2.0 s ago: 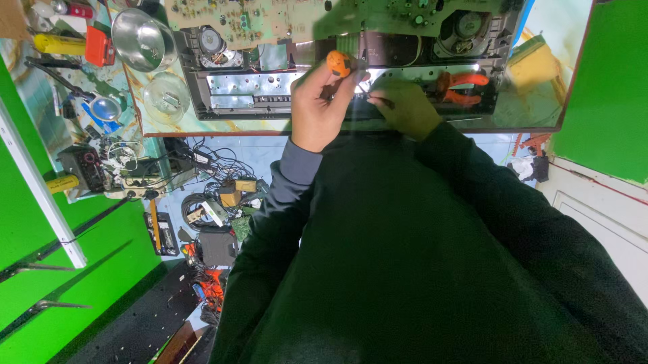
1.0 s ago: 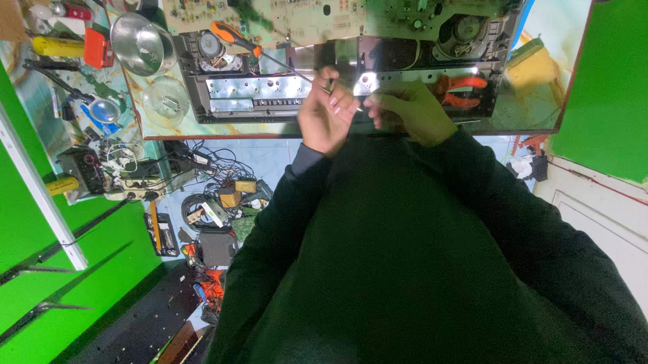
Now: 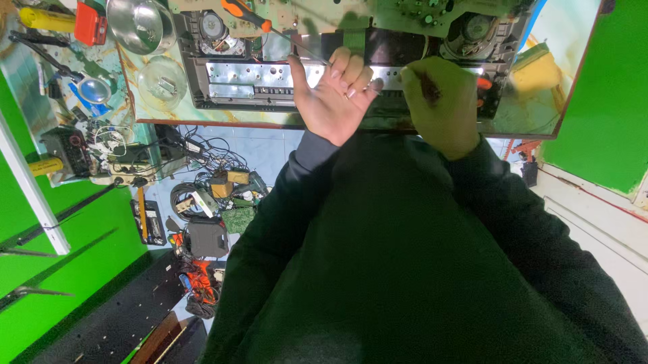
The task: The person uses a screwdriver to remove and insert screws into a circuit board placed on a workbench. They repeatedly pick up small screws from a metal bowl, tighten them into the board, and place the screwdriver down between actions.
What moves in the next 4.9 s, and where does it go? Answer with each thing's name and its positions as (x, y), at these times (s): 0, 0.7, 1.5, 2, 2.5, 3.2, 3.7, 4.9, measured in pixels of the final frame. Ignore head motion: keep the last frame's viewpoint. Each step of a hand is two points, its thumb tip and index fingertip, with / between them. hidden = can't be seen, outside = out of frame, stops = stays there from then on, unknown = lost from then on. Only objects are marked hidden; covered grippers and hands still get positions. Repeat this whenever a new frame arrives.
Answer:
orange and black screwdriver: (278, 33) (294, 41) (315, 26) (306, 18) (244, 27) (109, 139) (64, 141) outside
small metal screws: hidden hidden hidden (361, 97) (319, 99) (206, 158) (164, 151) hidden
left hand: (289, 54)/(332, 79) (297, 62)/(332, 86) (321, 48)/(357, 83) (318, 46)/(360, 71) (269, 53)/(310, 77) (145, 148)/(185, 146) (102, 154)/(142, 143) (9, 92)/(59, 105)
right hand: (407, 73)/(408, 78) (382, 98)/(378, 87) (369, 113)/(365, 102) (379, 106)/(384, 95) (335, 107)/(333, 98) (216, 157)/(213, 150) (176, 151)/(169, 145) (97, 139)/(80, 126)

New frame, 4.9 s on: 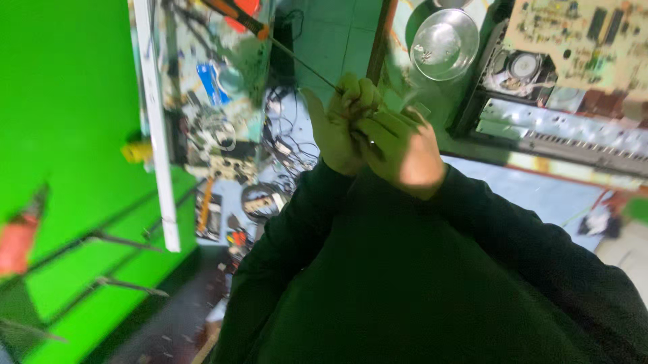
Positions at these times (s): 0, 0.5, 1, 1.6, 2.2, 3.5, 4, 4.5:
orange and black screwdriver: (275, 42) outside outside outside (532, 44) outside outside outside
left hand: (307, 82)/(350, 103) (409, 59)/(410, 68) (448, 53)/(446, 52) (420, 12)/(422, 28) (416, 40)/(416, 40) (582, 93)/(573, 93) outside/(630, 131) outside
right hand: (365, 143)/(360, 128) (409, 85)/(415, 79) (462, 57)/(465, 54) (464, 41)/(463, 28) (459, 40)/(460, 37) (612, 123)/(614, 118) outside outside

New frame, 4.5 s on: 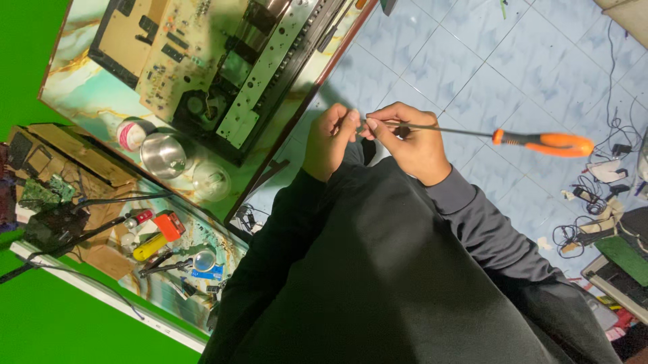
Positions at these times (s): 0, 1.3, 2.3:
orange and black screwdriver: (486, 134) outside (385, 3)
left hand: (356, 112)/(356, 124) (421, 27)/(413, 12) (408, 28)/(410, 48)
right hand: (373, 124)/(371, 120) (429, 47)/(424, 41) outside

